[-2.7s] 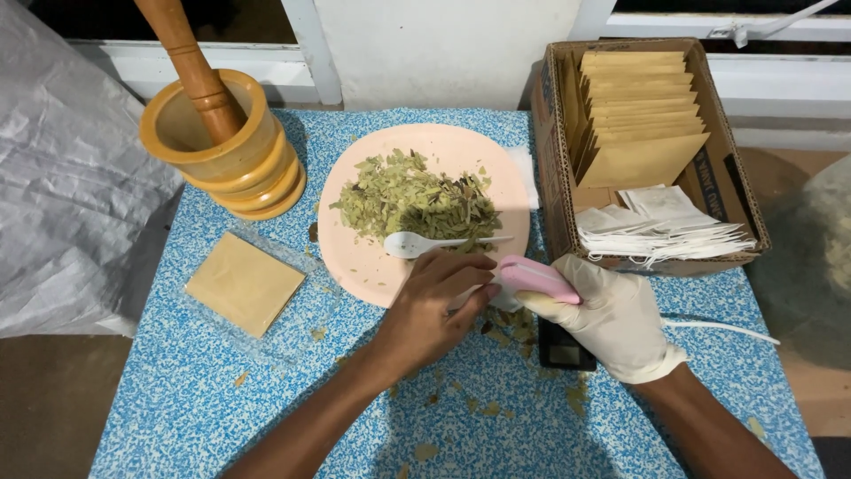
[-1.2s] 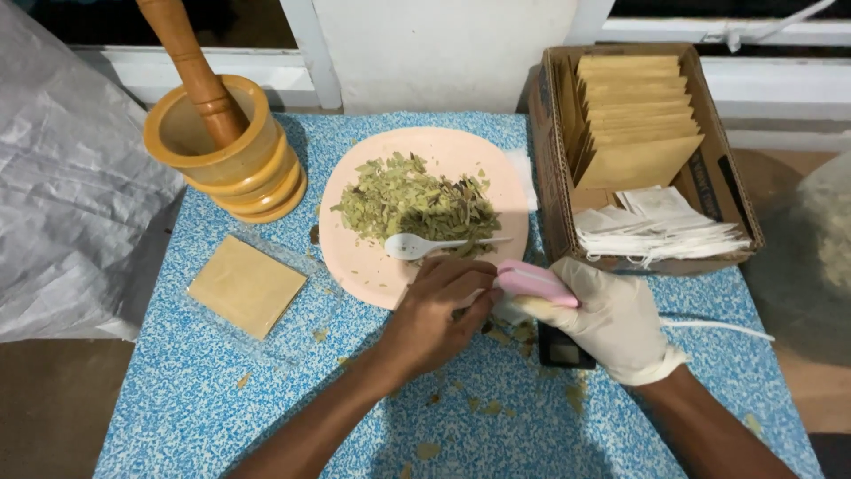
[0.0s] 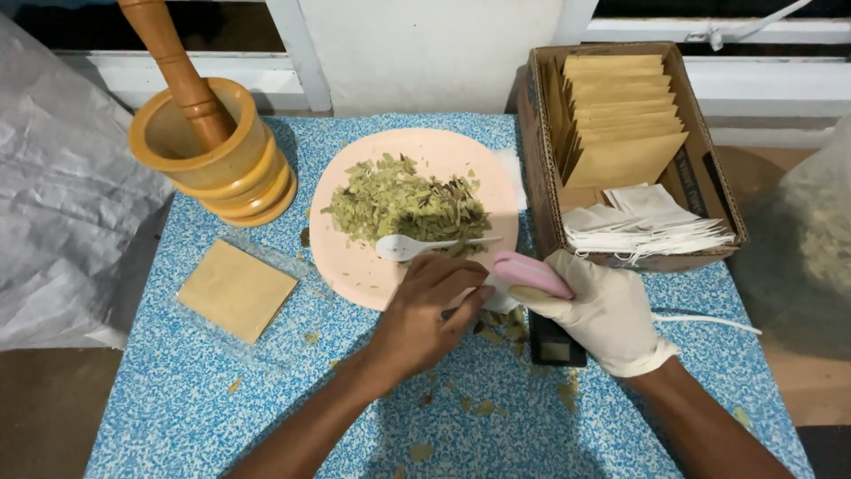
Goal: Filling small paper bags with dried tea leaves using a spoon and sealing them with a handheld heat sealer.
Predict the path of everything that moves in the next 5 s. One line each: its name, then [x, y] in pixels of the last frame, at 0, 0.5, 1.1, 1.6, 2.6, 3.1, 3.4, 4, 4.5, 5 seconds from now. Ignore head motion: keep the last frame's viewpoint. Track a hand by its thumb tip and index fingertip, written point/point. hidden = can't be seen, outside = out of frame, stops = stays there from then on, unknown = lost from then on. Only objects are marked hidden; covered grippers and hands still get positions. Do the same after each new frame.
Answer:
left hand: [487, 288]/[487, 283] [486, 289]/[489, 286] [485, 289]/[485, 286] [487, 289]/[487, 287] [488, 296]/[484, 282] [496, 295]/[489, 261] [483, 293]/[483, 279] [489, 285]/[485, 277] [489, 286]/[482, 284] [487, 286]/[483, 284]

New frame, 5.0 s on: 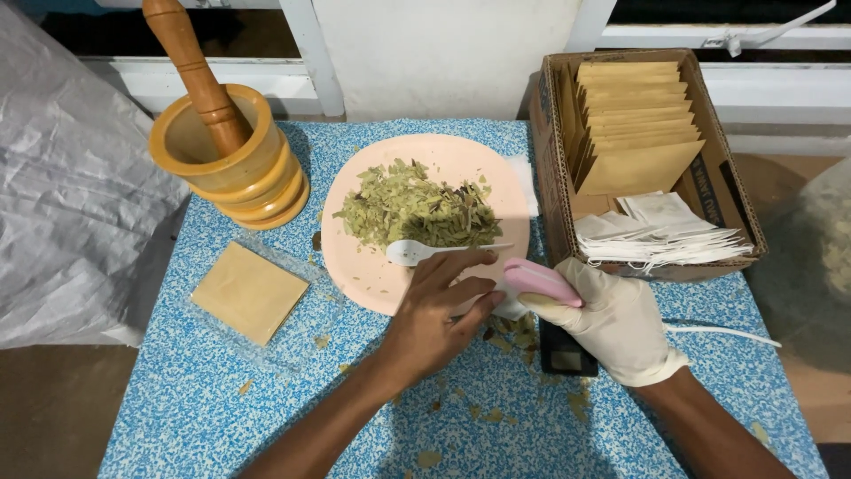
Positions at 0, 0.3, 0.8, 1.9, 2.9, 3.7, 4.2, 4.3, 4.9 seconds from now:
pink handheld heat sealer: [552, 286] [551, 285] [552, 285] [551, 286] [550, 286] [622, 316] [672, 350] [667, 350] [697, 367]
small white tea bag: [505, 298] [505, 297] [505, 297] [504, 298] [504, 298] [511, 288] [505, 277] [504, 275] [494, 259]
left hand: [498, 294]/[494, 291] [497, 293]/[494, 292] [498, 294]/[493, 291] [498, 292]/[495, 291] [497, 292]/[494, 290] [491, 294]/[491, 278] [484, 282]/[481, 271] [483, 280]/[480, 268] [469, 268]/[473, 264]
right hand: [530, 295]/[558, 290] [530, 296]/[558, 289] [530, 299]/[559, 289] [530, 294]/[558, 290] [530, 293]/[558, 292] [579, 356]/[609, 273] [633, 368]/[664, 304] [628, 375]/[665, 306] [500, 281]/[497, 246]

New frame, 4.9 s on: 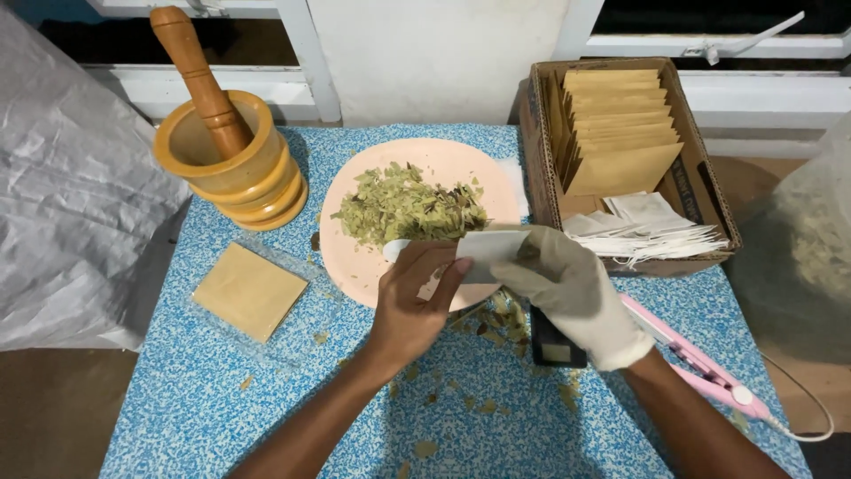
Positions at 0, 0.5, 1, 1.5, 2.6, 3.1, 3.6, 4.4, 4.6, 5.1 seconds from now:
small white tea bag: [487, 254] [496, 267] [489, 276] [448, 242] [447, 219] [451, 221] [391, 202] [461, 254] stops
brown paper envelope: [250, 291] [250, 291] [250, 291] [250, 291] [238, 290] [280, 314] [394, 315] [481, 317] [485, 306] [490, 299]
left hand: [462, 264]/[466, 260] [478, 273]/[452, 221] [486, 290]/[490, 281] [447, 255]/[448, 244] [442, 240]/[451, 233] [442, 244]/[453, 236] [395, 220]/[396, 220] [466, 276]/[463, 264] [468, 278]/[463, 276] [470, 277]/[459, 275]
right hand: [492, 274]/[490, 243] [501, 275]/[504, 273] [483, 286]/[479, 284] [476, 293]/[478, 313] [282, 287]/[296, 301] [340, 302]/[338, 308] [442, 317]/[434, 303] [494, 286]/[484, 270] [497, 282]/[487, 261] [493, 294]/[492, 273]

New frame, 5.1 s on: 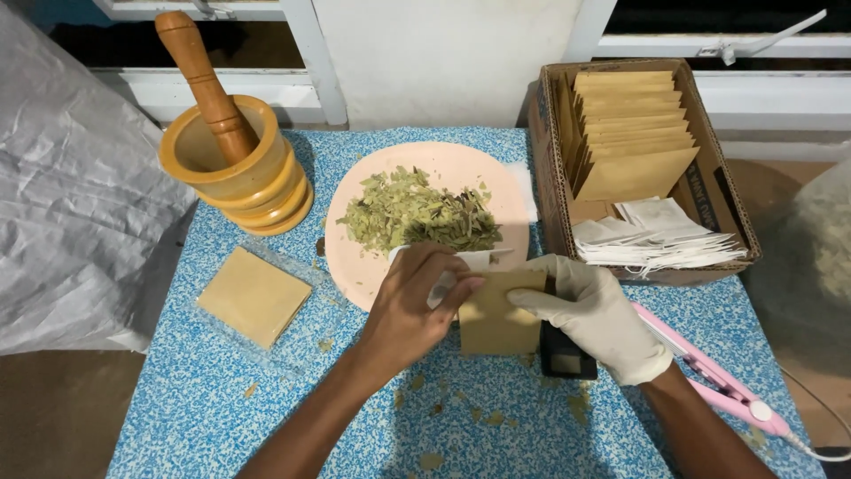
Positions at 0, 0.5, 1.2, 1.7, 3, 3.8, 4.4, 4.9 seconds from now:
small white tea bag: [467, 266] [471, 266] [481, 277] [481, 277] hidden hidden hidden [434, 251]
brown paper envelope: [501, 313] [500, 330] [487, 336] [485, 333] [492, 343] [492, 346] [496, 348] [517, 298]
left hand: [479, 286]/[468, 284] [479, 283]/[471, 281] [480, 296]/[478, 294] [480, 296]/[481, 294] [496, 314]/[499, 313] [495, 311]/[493, 313] [496, 313]/[496, 306] [445, 260]/[440, 256]
right hand: [503, 303]/[502, 281] [509, 290]/[505, 276] [498, 299]/[497, 281] [497, 306]/[494, 289] [513, 315]/[502, 313] [512, 311]/[517, 319] [508, 305]/[533, 329] [572, 278]/[575, 306]

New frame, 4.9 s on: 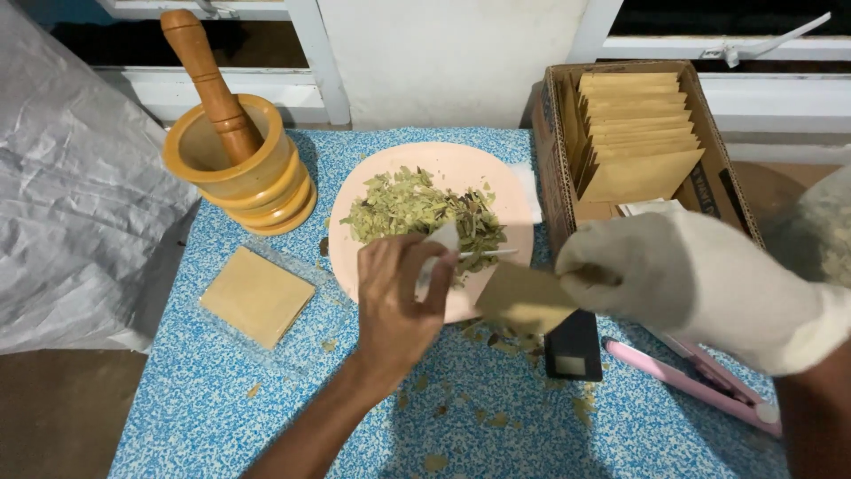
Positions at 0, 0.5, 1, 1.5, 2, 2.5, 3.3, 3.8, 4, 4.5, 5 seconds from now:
small white tea bag: [439, 250] [455, 263] [465, 274] [454, 305] [456, 312] [456, 317] [409, 243] [408, 253] [408, 255] [405, 257] [414, 242]
brown paper envelope: [525, 298] [482, 227] [478, 247] [478, 247] [456, 254] [448, 255] [494, 238] [493, 234] [492, 232] [495, 240] [495, 243]
left hand: [450, 260]/[445, 256] [475, 271]/[456, 275] [497, 285]/[472, 272] [476, 283]/[475, 282] [479, 288]/[480, 282] [487, 289]/[482, 289] [432, 241]/[429, 237] [429, 241]/[435, 244] stops
right hand: [578, 279]/[580, 306] [523, 264]/[521, 247] [514, 282]/[510, 275] [519, 281]/[509, 276] [512, 291]/[502, 272] [510, 293]/[499, 275] [547, 257]/[558, 245] [532, 260]/[549, 252] [524, 256]/[544, 247] [544, 257]/[559, 243] [532, 255]/[542, 245]

